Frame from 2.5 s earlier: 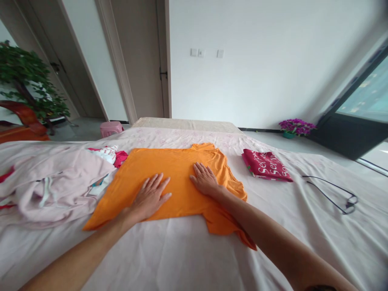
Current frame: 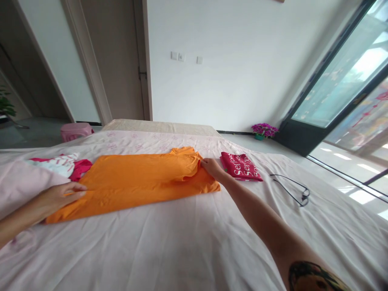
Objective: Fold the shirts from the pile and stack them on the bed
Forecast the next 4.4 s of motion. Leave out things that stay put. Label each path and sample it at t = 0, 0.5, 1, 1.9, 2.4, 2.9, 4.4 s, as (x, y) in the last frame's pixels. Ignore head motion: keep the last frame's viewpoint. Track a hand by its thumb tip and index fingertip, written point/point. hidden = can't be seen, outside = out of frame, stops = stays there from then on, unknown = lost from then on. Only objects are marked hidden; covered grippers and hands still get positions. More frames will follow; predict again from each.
orange T-shirt: (142, 178) (141, 179) (146, 185) (138, 184) stops
left hand: (90, 184)/(83, 187) (73, 197)/(73, 188) (89, 204)/(94, 193) (183, 198)/(185, 182) (182, 198)/(182, 181) (180, 193)/(178, 181) (178, 179)/(178, 178)
right hand: (201, 163)/(202, 169) (208, 178)/(209, 173) (216, 180)/(216, 177) (200, 170)/(198, 171) (192, 179)/(192, 169) (198, 174)/(197, 167) (198, 173)/(191, 172)

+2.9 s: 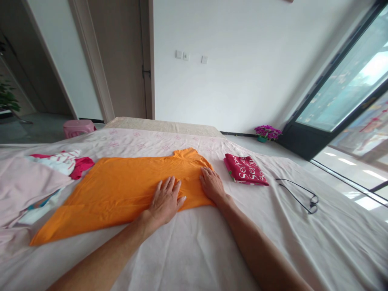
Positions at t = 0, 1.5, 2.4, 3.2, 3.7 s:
left hand: (184, 196)/(181, 182) (181, 180)/(181, 180) (182, 180)/(186, 179) (181, 178)/(182, 179) (181, 177)/(181, 178)
right hand: (202, 176)/(200, 169) (202, 175)/(195, 173) (202, 175)/(194, 173) (201, 172)/(200, 173) (201, 170)/(202, 173)

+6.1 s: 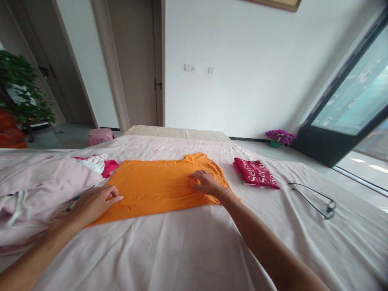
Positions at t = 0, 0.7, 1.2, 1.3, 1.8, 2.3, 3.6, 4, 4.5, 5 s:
right hand: (196, 186)/(189, 178) (198, 183)/(194, 182) (172, 192)/(175, 190) (172, 192)/(175, 190) (176, 187)/(175, 175) (214, 195)/(217, 183) (222, 185)/(224, 186) (221, 184)/(225, 187) (221, 184)/(224, 186) (225, 186)/(227, 189)

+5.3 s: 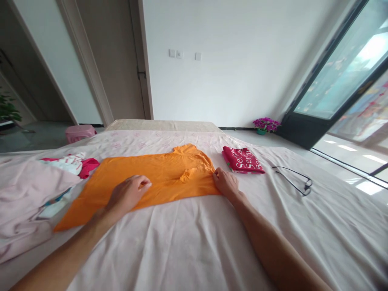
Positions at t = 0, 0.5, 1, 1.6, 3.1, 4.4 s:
orange T-shirt: (149, 177) (139, 178) (138, 178) (137, 179) (141, 178) (148, 182)
left hand: (149, 183)/(148, 185) (182, 172)/(180, 173) (193, 183)/(196, 178) (192, 184)/(191, 172) (192, 184)/(191, 171) (111, 158)/(111, 154)
right hand: (215, 174)/(216, 176) (215, 174)/(217, 176) (215, 173)/(214, 170) (200, 179)/(202, 168) (200, 179)/(200, 168) (190, 148)/(187, 144)

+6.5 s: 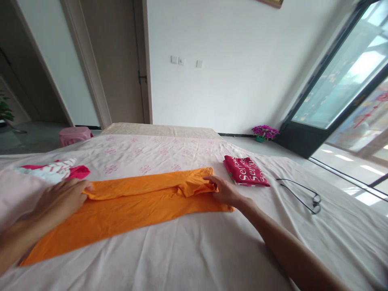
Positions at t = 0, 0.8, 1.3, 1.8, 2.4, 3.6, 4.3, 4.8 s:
orange T-shirt: (139, 200) (142, 200) (143, 199) (144, 200) (145, 200) (139, 202) (136, 201) (149, 201)
left hand: (86, 192)/(93, 189) (202, 190)/(202, 187) (197, 176)/(198, 175) (206, 191)/(203, 194) (206, 198)/(207, 200) (181, 199)/(189, 199) (184, 201)/(193, 200) (156, 201)/(165, 197)
right hand: (215, 194)/(205, 181) (209, 191)/(208, 187) (213, 183)/(210, 175) (220, 181)/(215, 172) (216, 179)/(212, 170) (213, 185)/(209, 176) (215, 178)/(211, 171) (203, 192)/(200, 193)

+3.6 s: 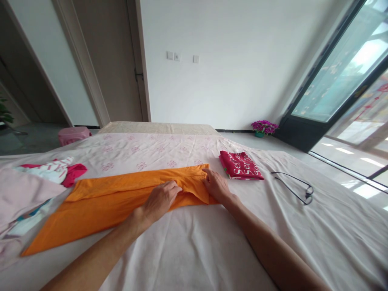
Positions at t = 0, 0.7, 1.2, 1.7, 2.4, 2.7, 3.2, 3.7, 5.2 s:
orange T-shirt: (133, 196) (131, 196) (144, 196) (141, 194) (143, 195) (144, 195) (146, 195) (146, 195) (131, 198)
left hand: (175, 193)/(182, 193) (178, 195)/(186, 193) (150, 195)/(158, 191) (71, 196)/(82, 195) (86, 191)/(99, 190) (111, 190)/(115, 181) (132, 189)/(134, 176) unknown
right hand: (206, 179)/(203, 170) (209, 173)/(205, 166) (196, 186)/(194, 187) (187, 190)/(186, 193) (192, 194)/(185, 196) (195, 197)/(186, 198) (180, 178)/(175, 170) (195, 174)/(195, 165) (210, 185)/(206, 177)

